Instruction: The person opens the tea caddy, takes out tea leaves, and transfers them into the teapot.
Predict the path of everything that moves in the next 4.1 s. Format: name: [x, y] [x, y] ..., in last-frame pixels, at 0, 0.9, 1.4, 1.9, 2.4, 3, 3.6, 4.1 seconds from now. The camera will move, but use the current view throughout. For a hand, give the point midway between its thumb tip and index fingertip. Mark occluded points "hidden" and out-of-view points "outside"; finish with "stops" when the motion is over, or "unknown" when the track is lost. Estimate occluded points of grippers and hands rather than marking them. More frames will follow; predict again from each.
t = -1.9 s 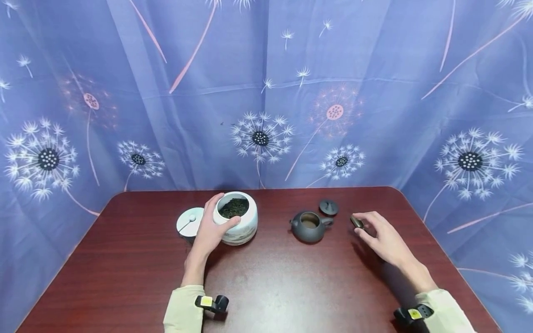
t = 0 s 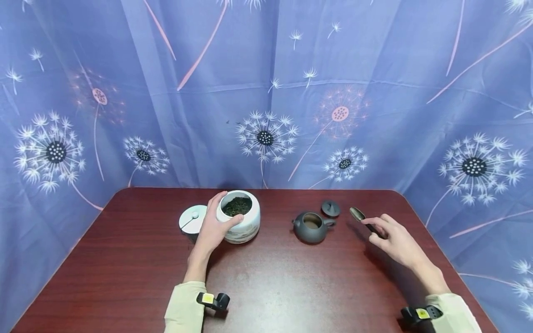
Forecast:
dark wooden tea scoop: [367, 225] [337, 200] [324, 196] [312, 197] [298, 198] [283, 197] [271, 197] [261, 196]
right hand: [370, 229] [342, 208] [327, 202] [318, 204] [305, 202] [291, 201] [278, 200] [268, 199]

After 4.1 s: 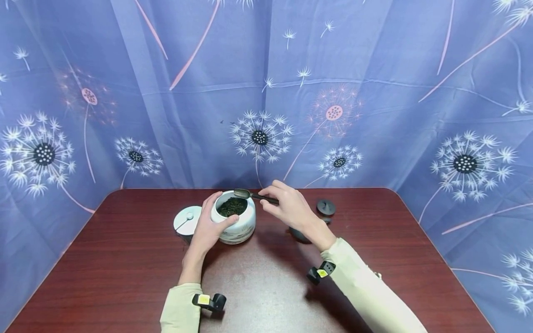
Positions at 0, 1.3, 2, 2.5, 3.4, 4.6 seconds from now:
dark wooden tea scoop: [256, 196] [240, 197] [242, 197] [241, 199] [248, 196] [267, 190]
right hand: [264, 198] [243, 189] [245, 188] [249, 191] [260, 186] [285, 182]

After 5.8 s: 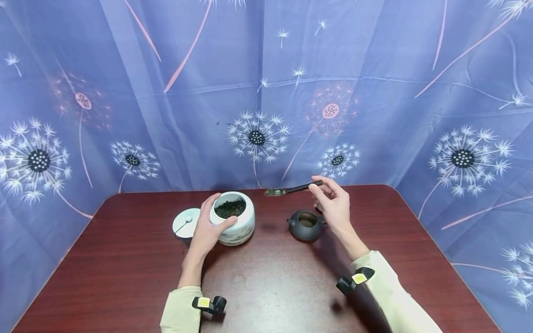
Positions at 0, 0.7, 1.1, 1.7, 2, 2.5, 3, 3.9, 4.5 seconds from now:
dark wooden tea scoop: [293, 190] [309, 193] [319, 197] [329, 204] [329, 208] [330, 210] [327, 209] [313, 200] [303, 196]
right hand: [314, 182] [330, 186] [340, 190] [349, 197] [350, 200] [348, 202] [345, 202] [331, 194] [320, 189]

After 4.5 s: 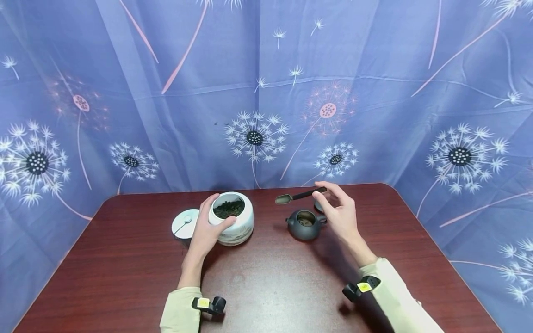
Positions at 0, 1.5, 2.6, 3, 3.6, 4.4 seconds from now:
dark wooden tea scoop: [301, 195] [257, 194] [239, 199] [236, 203] [236, 204] [243, 200]
right hand: [318, 189] [273, 186] [247, 193] [241, 196] [239, 203] [253, 194]

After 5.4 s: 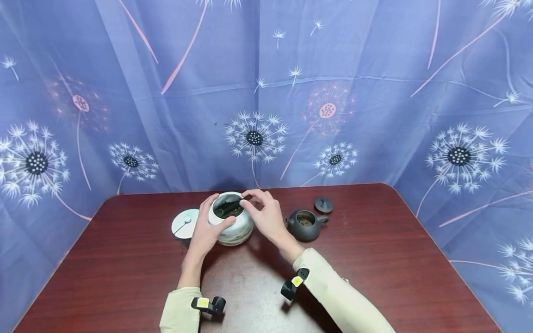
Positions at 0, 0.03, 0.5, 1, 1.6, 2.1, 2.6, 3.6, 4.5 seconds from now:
dark wooden tea scoop: [236, 203] [237, 203] [249, 200] [257, 199] [280, 197] [298, 196] [311, 196] [332, 207] [335, 205]
right hand: [244, 199] [245, 198] [261, 193] [276, 191] [298, 190] [319, 189] [331, 190] [349, 199] [351, 200]

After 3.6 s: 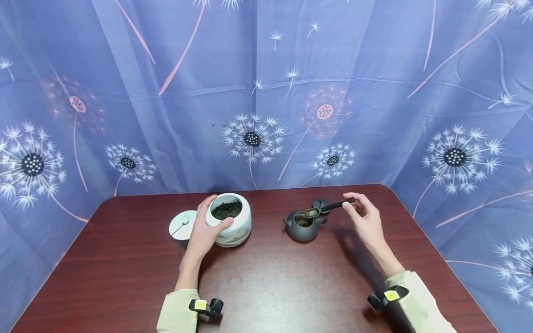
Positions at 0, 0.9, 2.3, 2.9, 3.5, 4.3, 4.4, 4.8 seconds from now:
dark wooden tea scoop: [329, 207] [332, 206] [358, 213] [361, 216] [352, 228] stops
left hand: [227, 207] [226, 207] [227, 207] [227, 207] [227, 206] [229, 208] [232, 208] [253, 212]
right hand: [346, 200] [349, 200] [373, 211] [373, 216] [360, 235] [355, 248] stops

